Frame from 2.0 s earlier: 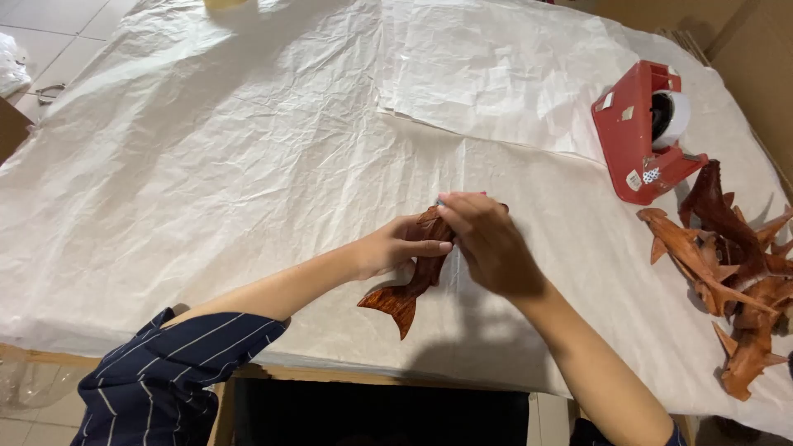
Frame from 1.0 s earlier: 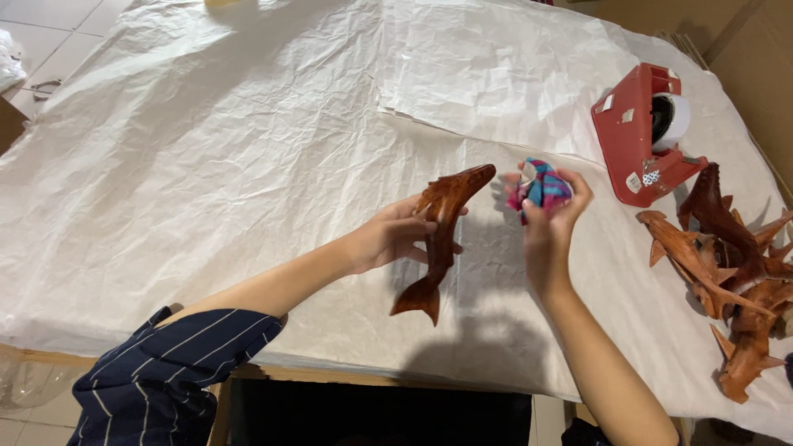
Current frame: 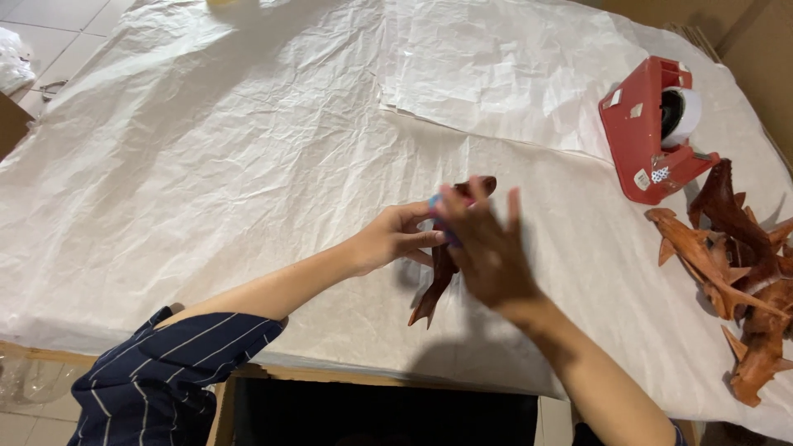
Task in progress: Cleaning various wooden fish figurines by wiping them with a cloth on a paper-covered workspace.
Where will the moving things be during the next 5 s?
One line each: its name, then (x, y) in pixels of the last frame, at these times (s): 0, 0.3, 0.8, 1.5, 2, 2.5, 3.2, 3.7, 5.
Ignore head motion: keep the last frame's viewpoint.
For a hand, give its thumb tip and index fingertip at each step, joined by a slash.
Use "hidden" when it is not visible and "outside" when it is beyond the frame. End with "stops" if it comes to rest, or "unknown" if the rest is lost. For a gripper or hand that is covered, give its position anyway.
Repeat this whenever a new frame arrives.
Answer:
dark wooden whale figurine: (444, 251) (451, 244) (447, 237) (444, 234) (437, 237) (440, 242) (437, 240) (424, 202) (432, 191)
pink and blue patterned cloth: (446, 213) (469, 199) (473, 198) (490, 191) (466, 216) (460, 216) (449, 231) (488, 225) (475, 238)
left hand: (447, 240)/(459, 200) (452, 254)/(463, 210) (448, 242)/(461, 194) (441, 231)/(459, 197) (430, 212)/(446, 176) (435, 219)/(460, 200) (430, 209)/(456, 200) (427, 196)/(432, 182) (408, 174)/(429, 155)
right hand: (448, 245)/(437, 200) (476, 221)/(468, 180) (473, 219)/(469, 177) (489, 210)/(489, 169) (462, 234)/(447, 206) (459, 234)/(443, 205) (459, 249)/(437, 217) (511, 227)/(467, 220) (456, 235)/(458, 235)

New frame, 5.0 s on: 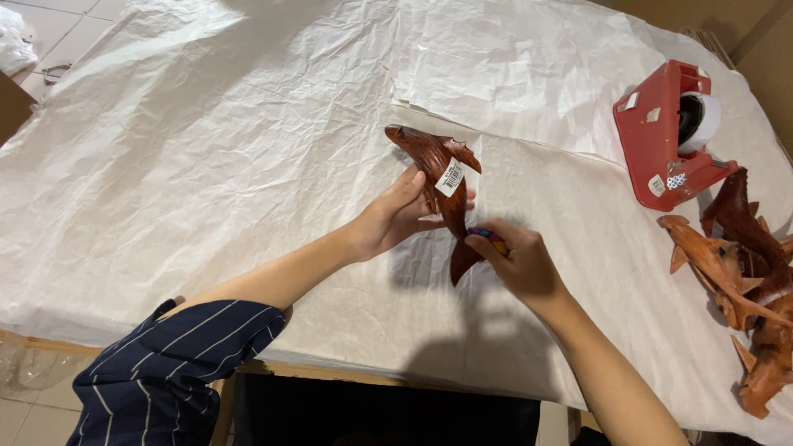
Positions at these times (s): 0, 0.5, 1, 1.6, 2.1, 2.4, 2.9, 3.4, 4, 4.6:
dark wooden whale figurine: (449, 190) (435, 212) (434, 212) (442, 235) (443, 256) (441, 251) (426, 234) (430, 234) (440, 227) (443, 237)
pink and blue patterned cloth: (488, 239) (526, 195) (472, 209) (496, 225) (495, 197) (498, 193) (456, 219) (467, 214) (494, 194) (500, 196)
left hand: (425, 172)/(445, 153) (418, 168)/(457, 178) (426, 185)/(449, 195) (448, 206)/(456, 234) (451, 234)/(449, 266) (441, 226)/(444, 261) (431, 213)/(442, 235) (437, 208)/(436, 234) (436, 199)/(450, 223) (444, 211)/(449, 236)
right hand: (470, 236)/(471, 235) (528, 207)/(532, 175) (472, 232)/(463, 203) (505, 216)/(495, 253) (504, 212)/(497, 186) (502, 212)/(490, 182) (462, 253)/(445, 221) (460, 273)/(452, 210) (507, 232)/(481, 175) (503, 232)/(492, 205)

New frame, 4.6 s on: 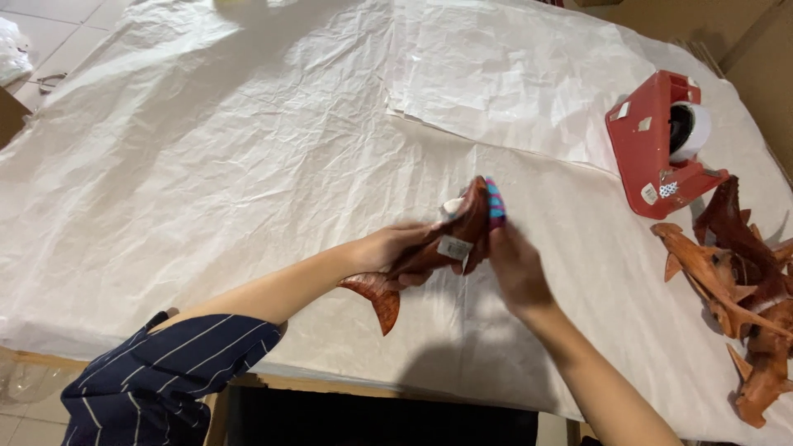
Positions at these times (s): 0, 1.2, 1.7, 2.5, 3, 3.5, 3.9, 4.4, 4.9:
dark wooden whale figurine: (439, 248) (433, 234) (441, 217) (444, 226) (426, 194) (415, 181) (431, 201) (420, 186) (424, 183)
pink and blue patterned cloth: (496, 206) (458, 228) (444, 241) (469, 225) (453, 264) (514, 218) (459, 216) (473, 223) (482, 219)
left hand: (439, 222)/(445, 246) (435, 212)/(450, 203) (431, 203)/(446, 197) (435, 202)/(450, 189) (409, 174)/(424, 168) (407, 167)/(392, 142) (445, 210)/(426, 167) (426, 183)/(404, 158) (437, 202)/(409, 152)
right hand: (499, 242)/(488, 215) (460, 273)/(446, 231) (447, 285)/(428, 243) (467, 254)/(461, 217) (460, 270)/(444, 259) (517, 204)/(499, 208) (459, 258)/(446, 211) (465, 247)/(455, 237) (472, 240)/(469, 225)

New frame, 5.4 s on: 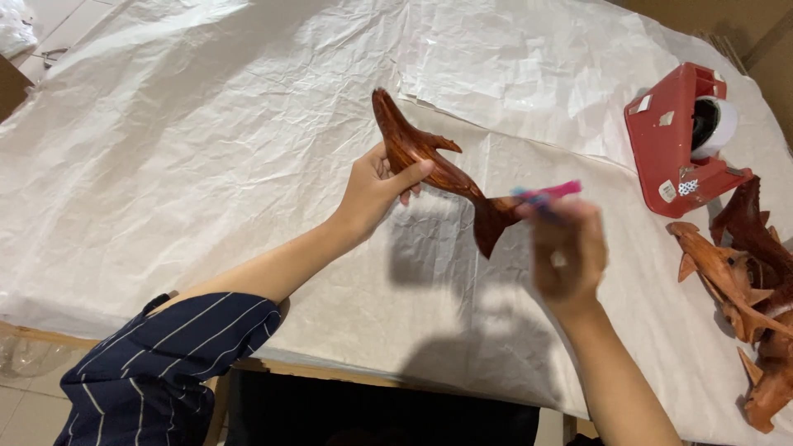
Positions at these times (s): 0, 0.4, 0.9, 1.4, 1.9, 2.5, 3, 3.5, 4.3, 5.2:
dark wooden whale figurine: (429, 165) (428, 167) (437, 187) (457, 225) (458, 233) (462, 245) (453, 215) (457, 265) (440, 247) (440, 238)
pink and blue patterned cloth: (545, 198) (504, 203) (523, 197) (482, 231) (510, 216) (493, 246) (503, 236) (504, 225) (519, 223) (520, 237)
left hand: (433, 164)/(418, 159) (441, 158)/(422, 159) (422, 154)/(434, 163) (458, 220)/(468, 172) (454, 225)/(463, 166) (469, 236)/(479, 188) (452, 192)/(458, 167) (463, 233)/(476, 212) (456, 221)/(482, 221) (452, 210)/(447, 253)
right hand: (533, 216)/(543, 199) (487, 230)/(479, 200) (531, 216)/(549, 176) (483, 237)/(478, 208) (530, 206)/(520, 190) (476, 240)/(476, 235) (494, 222)/(490, 236) (491, 228)/(484, 215) (515, 220)/(507, 199) (500, 240)/(507, 206)

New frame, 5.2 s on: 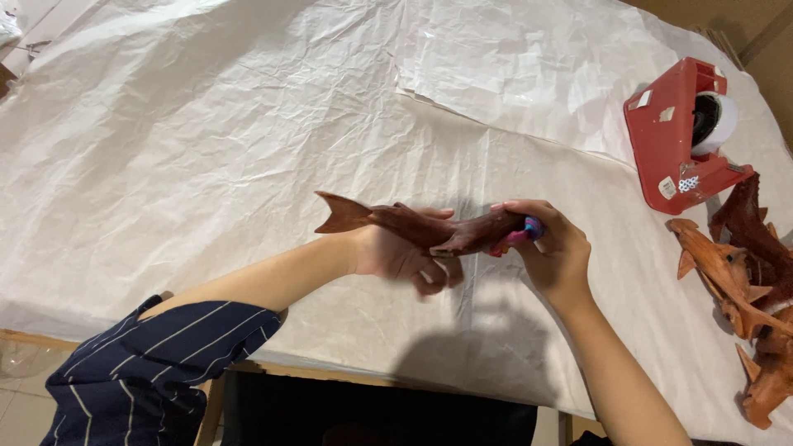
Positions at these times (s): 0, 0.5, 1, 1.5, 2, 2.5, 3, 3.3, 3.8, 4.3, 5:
dark wooden whale figurine: (440, 235) (448, 208) (448, 206) (446, 201) (438, 188) (433, 175) (460, 187) (453, 224) (476, 235) (475, 256) (467, 249)
pink and blue patterned cloth: (520, 234) (535, 212) (486, 243) (526, 214) (518, 223) (500, 238) (481, 251) (477, 257) (472, 270) (499, 247) (522, 245)
left hand: (452, 206)/(446, 250) (458, 206)/(471, 180) (459, 207)/(466, 194) (448, 190)/(459, 186) (431, 164)/(450, 184) (418, 155)/(423, 158) (449, 187)/(466, 166) (465, 249)/(480, 184) (462, 246)/(475, 220) (472, 291)/(494, 216) (476, 260)/(494, 238)
right hand: (501, 237)/(507, 203) (530, 191)/(511, 194) (484, 232)/(493, 179) (524, 201)/(511, 181) (506, 210)/(498, 198) (475, 235)/(483, 212) (466, 248)/(472, 216) (461, 257)/(476, 241) (449, 257)/(473, 226) (492, 214)/(500, 219) (517, 224)/(510, 205)

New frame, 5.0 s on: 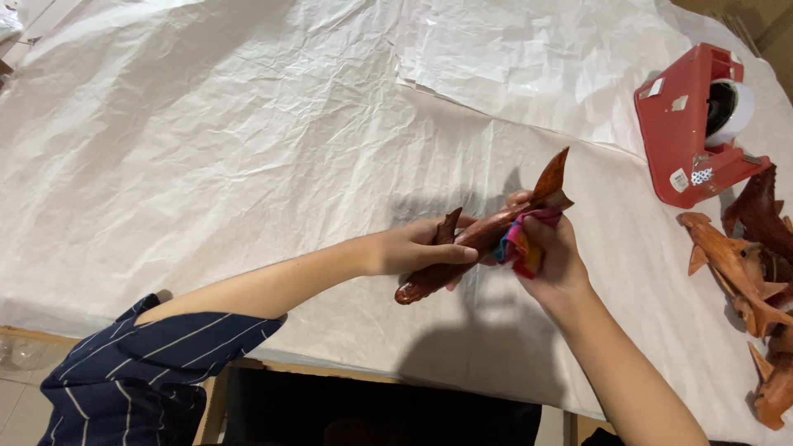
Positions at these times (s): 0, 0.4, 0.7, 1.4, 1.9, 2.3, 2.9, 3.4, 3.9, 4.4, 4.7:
dark wooden whale figurine: (468, 245) (461, 233) (465, 236) (464, 227) (452, 189) (457, 190) (478, 179) (508, 162) (481, 182) (489, 147) (474, 190)
pink and blue patterned cloth: (525, 240) (576, 202) (594, 195) (577, 202) (461, 267) (453, 212) (504, 172) (466, 197) (497, 184) (473, 193) (500, 179)
left hand: (476, 257)/(495, 234) (463, 232)/(488, 236) (466, 239)/(492, 235) (459, 204)/(490, 212) (435, 178)/(465, 183) (455, 176)/(474, 180) (493, 146)/(504, 164) (499, 176)/(519, 167) (506, 136)/(510, 171) (486, 129)/(503, 146) (503, 142)/(511, 166)
right hand: (520, 219)/(513, 200) (589, 174)/(575, 181) (630, 189)/(613, 175) (557, 221)/(581, 178) (457, 277)/(433, 227) (434, 275)/(422, 215) (507, 182)/(501, 152) (451, 255)/(454, 184) (470, 237)/(485, 158) (468, 232)/(474, 166) (483, 226)/(506, 147)

